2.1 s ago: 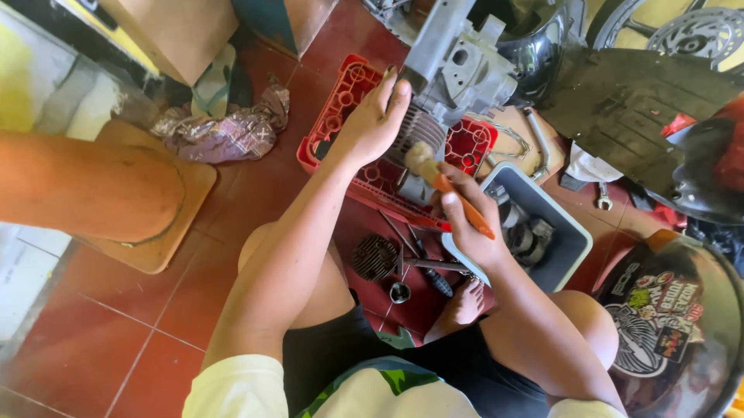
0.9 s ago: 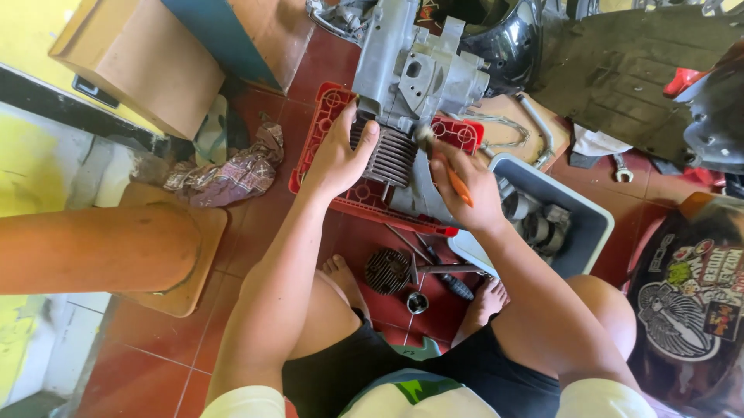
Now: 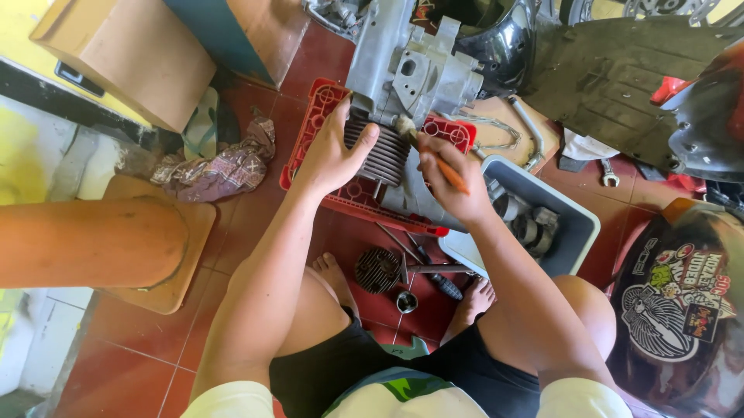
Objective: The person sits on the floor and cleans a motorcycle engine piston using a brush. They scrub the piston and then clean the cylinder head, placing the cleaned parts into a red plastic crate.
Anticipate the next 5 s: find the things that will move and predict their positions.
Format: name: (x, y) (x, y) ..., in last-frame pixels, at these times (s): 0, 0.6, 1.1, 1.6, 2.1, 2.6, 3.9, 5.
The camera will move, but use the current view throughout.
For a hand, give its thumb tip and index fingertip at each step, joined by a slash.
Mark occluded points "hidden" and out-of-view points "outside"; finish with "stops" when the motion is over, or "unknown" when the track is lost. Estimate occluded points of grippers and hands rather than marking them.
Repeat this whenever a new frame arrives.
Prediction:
orange-handled brush: (432, 156) (449, 160) (426, 194) (437, 176) (440, 162) (442, 148) (444, 162) (472, 129)
left hand: (379, 124)/(352, 94) (375, 130)/(349, 100) (381, 134)/(347, 97) (386, 140)/(348, 96) (396, 149)/(350, 96) (396, 148)/(348, 98) (399, 143)/(349, 100) (392, 148)/(350, 97)
right hand: (422, 155)/(417, 138) (440, 154)/(431, 147) (418, 190)/(419, 192) (422, 175)/(419, 176) (426, 156)/(422, 143) (427, 152)/(430, 140) (431, 155)/(429, 151) (469, 133)/(471, 109)

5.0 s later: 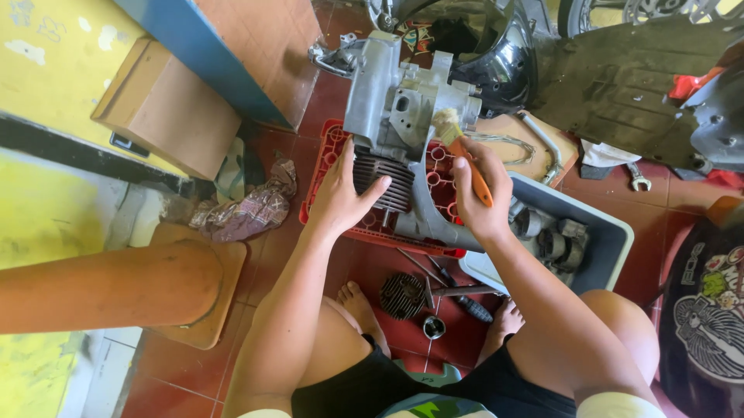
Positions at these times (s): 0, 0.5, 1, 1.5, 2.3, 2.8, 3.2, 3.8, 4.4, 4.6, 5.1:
orange-handled brush: (464, 157) (434, 178) (441, 178) (416, 86) (423, 55) (499, 139) (473, 172) (454, 168) (411, 96) (413, 81) (430, 39)
left hand: (389, 182)/(349, 138) (383, 183)/(348, 137) (372, 164)/(353, 141) (379, 146)/(354, 134) (380, 142)/(355, 130) (384, 151)/(355, 133) (396, 142)/(362, 129) (397, 141)/(360, 126) (397, 152)/(357, 130) stops
right hand: (460, 162)/(460, 139) (431, 185)/(425, 167) (441, 176)/(435, 165) (401, 73)/(399, 76) (416, 60)/(416, 44) (497, 133)/(492, 117) (466, 179)/(465, 159) (446, 174)/(442, 157) (397, 102)/(394, 88) (390, 91)/(400, 77) (406, 48)/(420, 64)

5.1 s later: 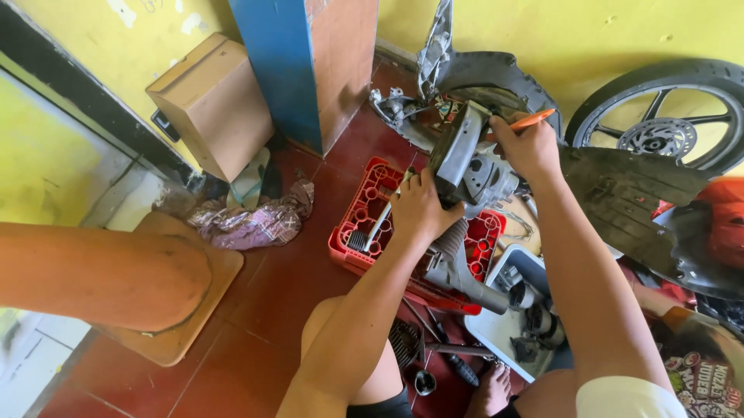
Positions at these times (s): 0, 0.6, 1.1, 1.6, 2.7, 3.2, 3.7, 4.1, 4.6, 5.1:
orange-handled brush: (518, 124) (585, 230) (559, 259) (542, 227) (537, 231) (494, 265) (529, 296) (481, 268) (467, 270) (475, 258)
grey motorcycle engine with finned cylinder: (467, 188) (470, 193) (482, 194) (482, 192) (478, 194) (474, 197) (474, 199) (476, 199) (467, 193) (476, 196)
left hand: (465, 204)/(429, 181) (466, 211)/(430, 179) (477, 211)/(440, 187) (482, 211)/(442, 188) (477, 211)/(437, 189) (465, 219)/(438, 194) (471, 241)/(430, 183) (462, 232)/(423, 210) (460, 240)/(423, 222) (456, 207)/(423, 192)
right hand: (496, 125)/(501, 140) (571, 220)/(569, 218) (551, 257)/(547, 243) (533, 229)/(537, 216) (529, 230)/(526, 223) (487, 258)/(482, 247) (518, 281)/(511, 282) (470, 263)/(475, 248) (460, 271)/(465, 245) (462, 260)/(482, 220)

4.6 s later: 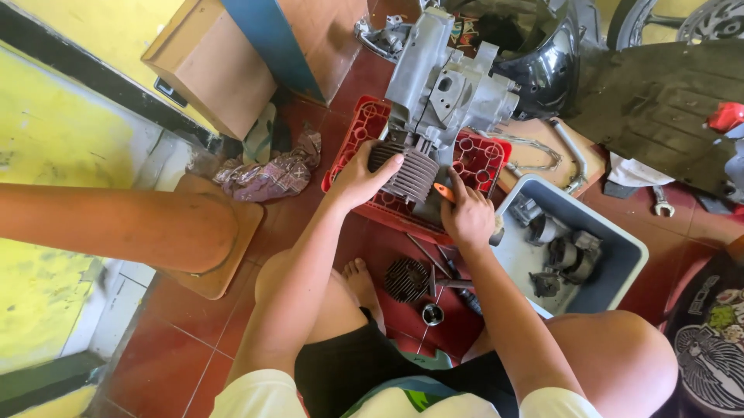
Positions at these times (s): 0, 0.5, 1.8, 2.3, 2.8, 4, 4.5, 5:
orange-handled brush: (453, 199) (447, 182) (450, 172) (446, 176) (444, 184) (476, 196) (522, 212) (455, 297)
left hand: (408, 160)/(385, 149) (392, 123)/(377, 115) (371, 104)/(387, 117) (420, 138)/(391, 118) (429, 141)/(385, 119) (428, 125)/(396, 121) (405, 121)/(381, 104) (392, 198)/(379, 156)
right hand: (447, 200)/(450, 173) (430, 185)/(457, 142) (412, 191)/(451, 133) (413, 191)/(453, 136) (412, 192)/(450, 144) (450, 202)/(461, 172) (502, 216)/(512, 199) (450, 306)/(457, 295)

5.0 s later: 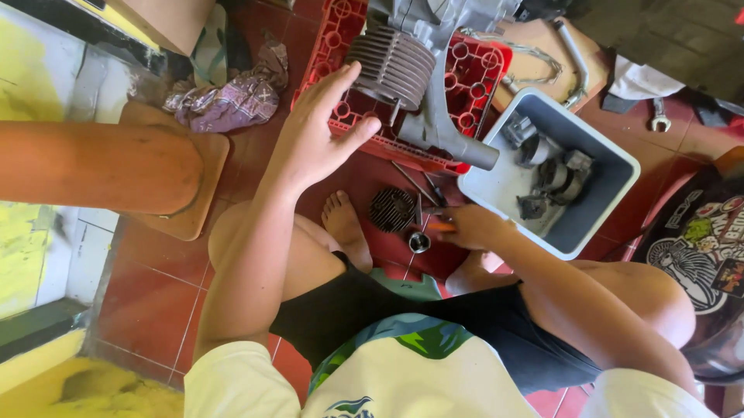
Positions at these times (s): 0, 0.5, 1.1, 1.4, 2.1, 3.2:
orange-handled brush: (444, 228) (389, 216) (394, 223) (418, 204) hidden hidden
dark finned cylinder head: (393, 209) (393, 209) (393, 209) (393, 209) (393, 209) (375, 194)
left hand: (376, 119)/(357, 64) (372, 145)/(362, 92) (376, 148)/(371, 105) (386, 173)/(384, 139) (412, 186)/(412, 151) (376, 166)/(359, 143)
right hand: (439, 236)/(446, 225) (378, 229)/(398, 196) (385, 236)/(402, 197) (404, 207)/(417, 204) (409, 213)/(422, 204) (363, 214)/(389, 180)

